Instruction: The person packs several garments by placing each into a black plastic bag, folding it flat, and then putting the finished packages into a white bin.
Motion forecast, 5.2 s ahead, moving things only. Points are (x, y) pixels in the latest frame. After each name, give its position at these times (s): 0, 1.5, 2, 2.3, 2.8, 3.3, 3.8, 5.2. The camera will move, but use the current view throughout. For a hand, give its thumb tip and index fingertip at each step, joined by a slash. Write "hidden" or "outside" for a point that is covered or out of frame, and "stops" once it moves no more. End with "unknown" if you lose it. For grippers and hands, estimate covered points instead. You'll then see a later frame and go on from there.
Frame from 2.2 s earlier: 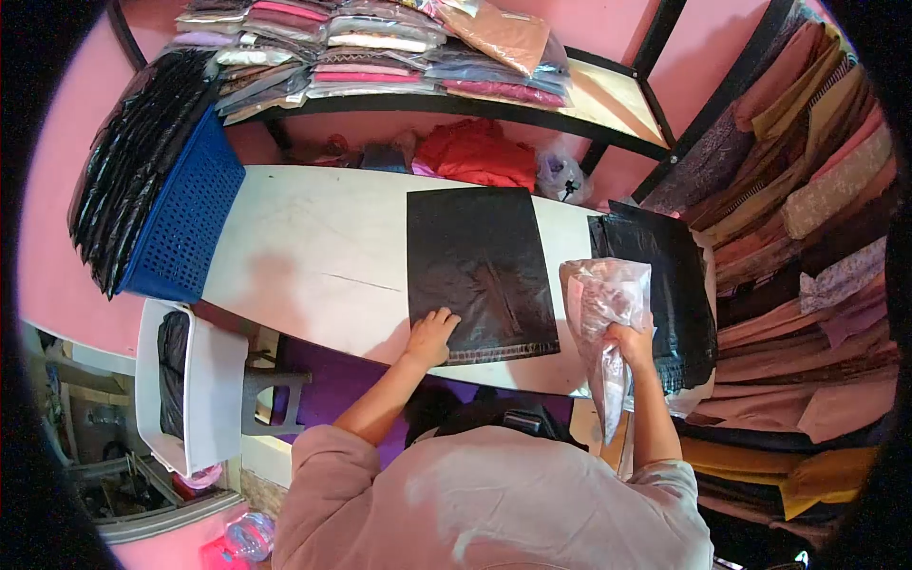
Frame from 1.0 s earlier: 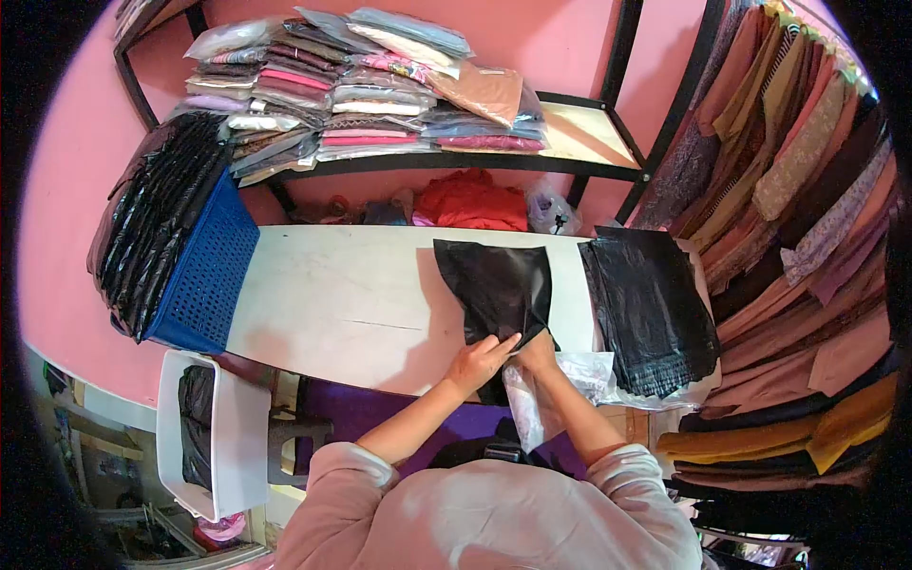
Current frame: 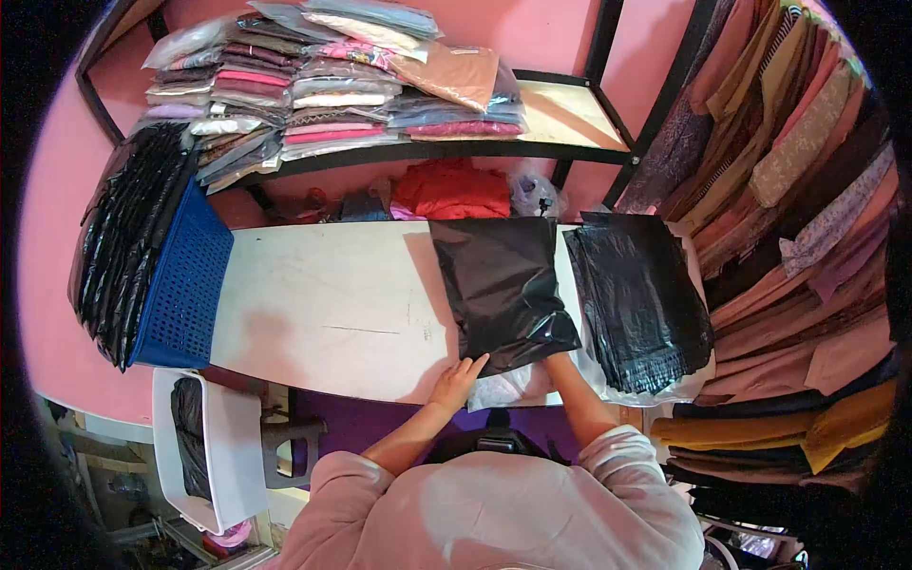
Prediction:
black plastic mailer bag: (502, 292) (506, 277) (493, 336) (496, 330) (493, 325) (492, 331) (500, 287) (491, 321)
left hand: (466, 376)/(486, 354) (408, 310)/(401, 305) (429, 404)/(419, 405) (473, 309)/(466, 288) (489, 289)/(468, 263) (435, 374)/(426, 368) (415, 276)/(413, 287) (483, 293)/(468, 267)
right hand: (526, 322)/(531, 308) (601, 308)/(607, 305) (564, 398)/(573, 393) (514, 304)/(528, 275) (498, 287)/(514, 258) (552, 371)/(562, 374) (583, 276)/(581, 292) (503, 282)/(521, 257)

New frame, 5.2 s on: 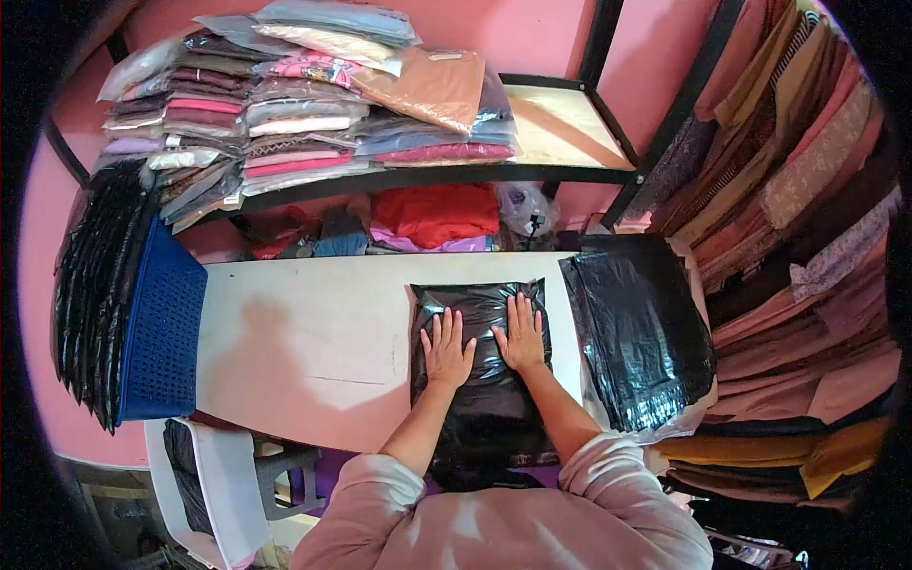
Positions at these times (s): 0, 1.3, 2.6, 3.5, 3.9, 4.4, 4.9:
black plastic mailer bag: (483, 370) (482, 366) (482, 366) (489, 386) (489, 389) (490, 389) (479, 407)
left hand: (473, 341)/(456, 312) (418, 434)/(417, 430) (434, 433)/(441, 404) (406, 327)/(402, 336) (423, 357)/(415, 350) (436, 353)/(430, 354) (431, 387)/(423, 379)
right hand: (495, 327)/(514, 297) (552, 432)/(552, 427) (524, 434)/(520, 405) (547, 305)/(551, 313) (479, 401)/(485, 364) (538, 339)/(569, 310) (513, 349)/(521, 334)

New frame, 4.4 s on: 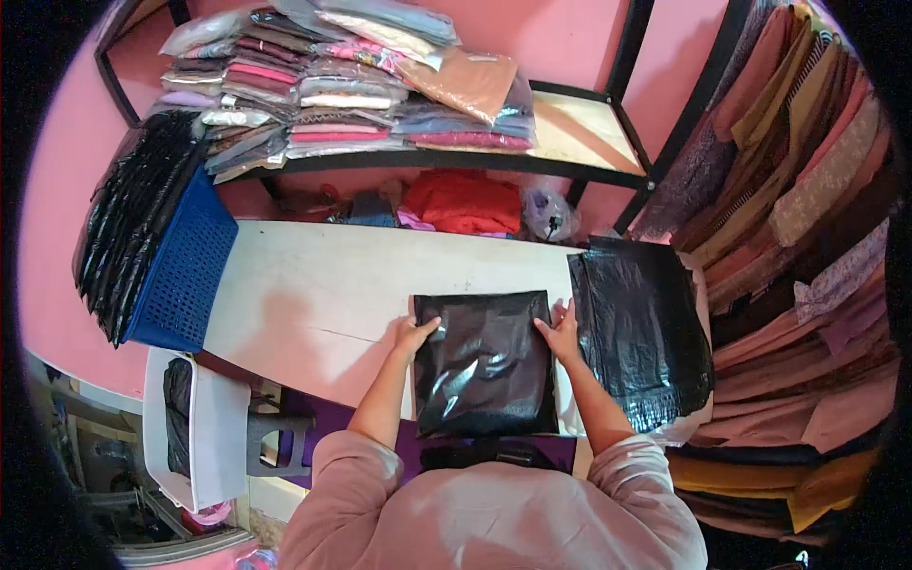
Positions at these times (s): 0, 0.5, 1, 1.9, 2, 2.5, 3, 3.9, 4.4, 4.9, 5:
black plastic mailer bag: (484, 363) (473, 377) (395, 391) (207, 389) (192, 394) (160, 425) (189, 398) stops
left hand: (438, 321)/(433, 323) (428, 348)/(422, 341) (344, 367)/(340, 379) (161, 390)/(163, 387) (152, 395)/(155, 395) (135, 418)/(139, 415) (170, 410)/(179, 412) (186, 414)/(172, 401) (198, 433)/(188, 416) (188, 422)/(181, 414) (216, 426)/(209, 415)
right hand: (537, 323)/(570, 299) (512, 327)/(521, 315) (441, 421)/(447, 412) (224, 393)/(228, 374) (204, 396)/(206, 378) (164, 431)/(165, 412) (188, 392)/(197, 376) (204, 417)/(205, 379) (188, 430)/(177, 416) (367, 494)/(371, 485) (396, 503)/(400, 492)

